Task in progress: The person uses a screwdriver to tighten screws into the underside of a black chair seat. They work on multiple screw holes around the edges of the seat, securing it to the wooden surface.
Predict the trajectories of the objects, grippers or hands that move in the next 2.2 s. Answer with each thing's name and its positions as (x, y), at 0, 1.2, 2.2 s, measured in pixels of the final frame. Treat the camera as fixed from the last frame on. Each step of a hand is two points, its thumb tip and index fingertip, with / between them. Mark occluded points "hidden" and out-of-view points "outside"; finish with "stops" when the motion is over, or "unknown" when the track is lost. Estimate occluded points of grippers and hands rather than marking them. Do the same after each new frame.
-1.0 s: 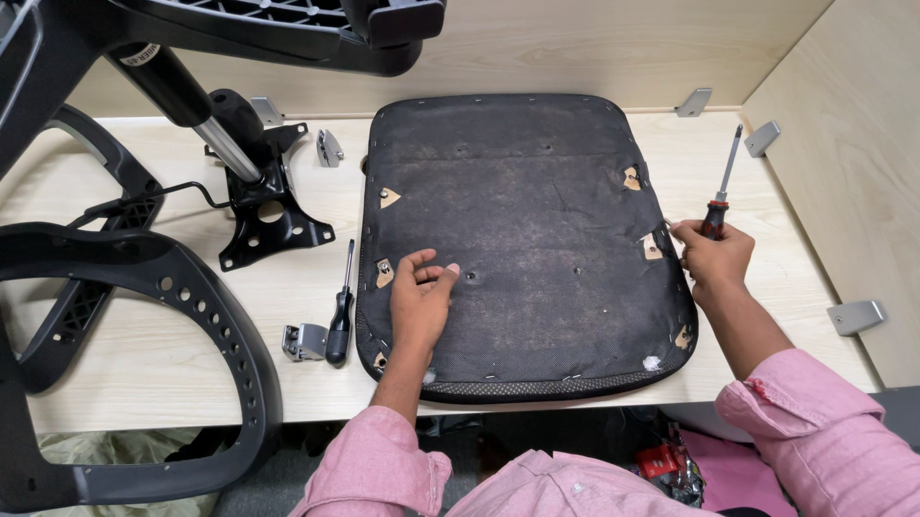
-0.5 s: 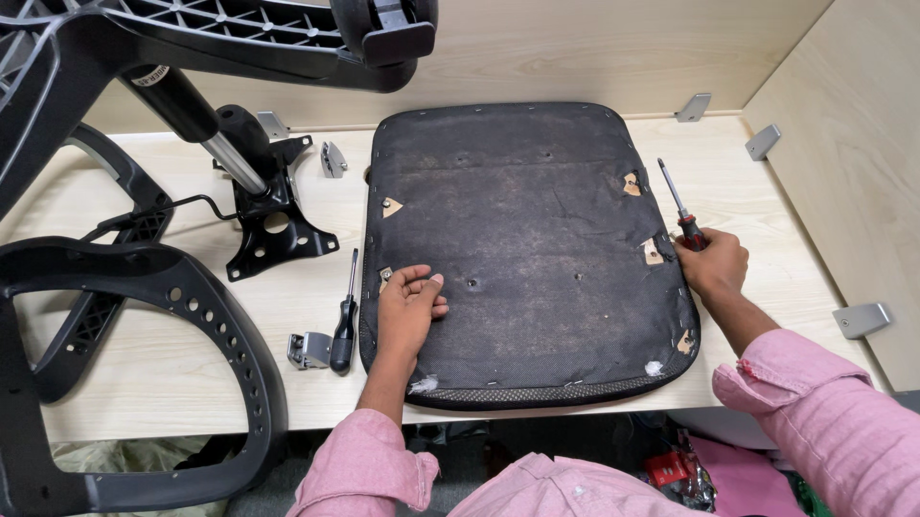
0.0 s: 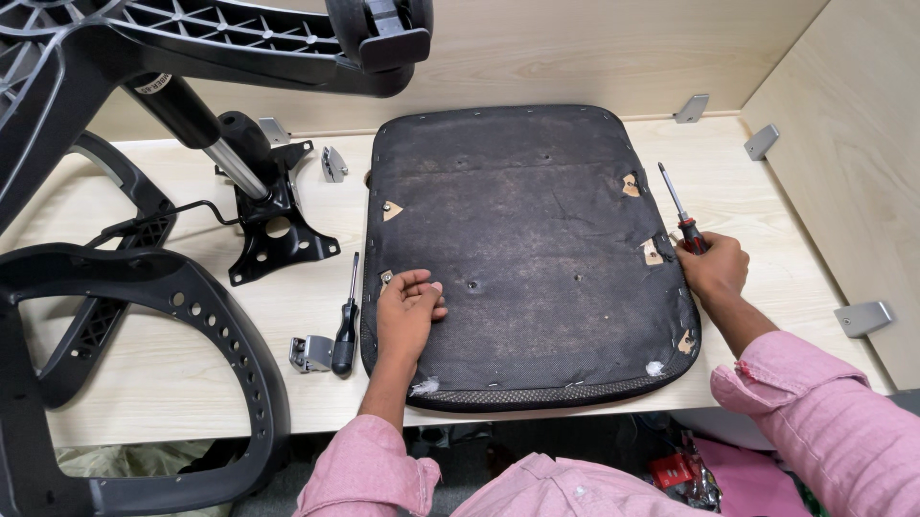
red and black screwdriver: (686, 223) (433, 201) (409, 240)
left hand: (437, 287)/(429, 277) (398, 283)/(390, 281) (396, 282)/(386, 280)
right hand: (676, 250)/(685, 249) (455, 201)/(467, 162) (417, 219)/(427, 191)

